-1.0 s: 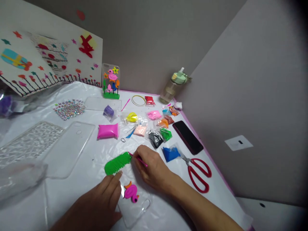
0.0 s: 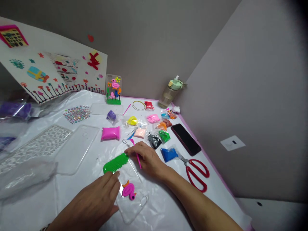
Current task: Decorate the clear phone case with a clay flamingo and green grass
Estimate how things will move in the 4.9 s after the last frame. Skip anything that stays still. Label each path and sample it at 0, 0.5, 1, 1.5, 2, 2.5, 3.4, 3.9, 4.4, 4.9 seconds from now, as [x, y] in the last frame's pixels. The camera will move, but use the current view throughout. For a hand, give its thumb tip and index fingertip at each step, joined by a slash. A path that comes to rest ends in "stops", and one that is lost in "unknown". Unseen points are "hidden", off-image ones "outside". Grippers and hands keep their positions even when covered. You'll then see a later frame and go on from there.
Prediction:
pink clay sculpting tool: [137, 155] [136, 154] [135, 153] [135, 153] [145, 155] [136, 166] [141, 163] [143, 162] [141, 168] [141, 168]
small bag of green clay: [164, 136] [164, 136] [164, 136] [164, 136] [164, 136] [164, 136] [162, 135] [130, 164] [125, 168] [125, 169]
left hand: [116, 202]/[119, 182] [112, 194]/[116, 183] [107, 193]/[115, 183] [109, 194]/[116, 183] [113, 197]/[119, 181] [118, 182]/[124, 179] [110, 164]/[108, 162] [110, 163]/[110, 160] [115, 169]/[117, 168] [112, 173]/[127, 172]
right hand: [132, 155]/[126, 155] [131, 157]/[129, 158] [130, 157]/[128, 158] [130, 157]/[128, 157] [135, 167]/[137, 162] [119, 181]/[125, 170] [163, 136]/[165, 134] [132, 167]/[133, 168] [131, 172]/[130, 175] [132, 171]/[130, 177]

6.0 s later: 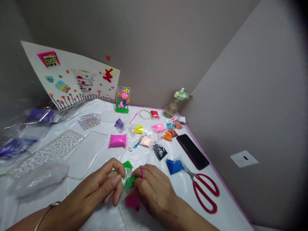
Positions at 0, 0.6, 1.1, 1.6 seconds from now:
pink clay sculpting tool: [143, 175] [146, 180] [149, 173] [184, 138]
small bag of green clay: [129, 182] [129, 182] [133, 176] [177, 146]
left hand: [123, 173]/[123, 184] [128, 175]/[122, 180] [127, 173]/[124, 177] [115, 182]/[116, 178]
right hand: [140, 183]/[132, 191] [140, 183]/[134, 191] [143, 174]/[139, 178] [174, 144]/[174, 144]

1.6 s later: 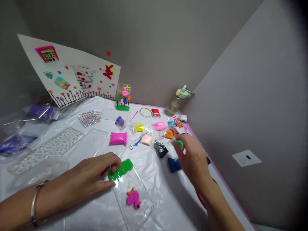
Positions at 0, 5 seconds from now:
pink clay sculpting tool: [185, 136] [103, 164]
left hand: [116, 180]/[116, 176] [133, 213]/[127, 208]
right hand: [175, 142]/[175, 142] [171, 190]/[165, 159]

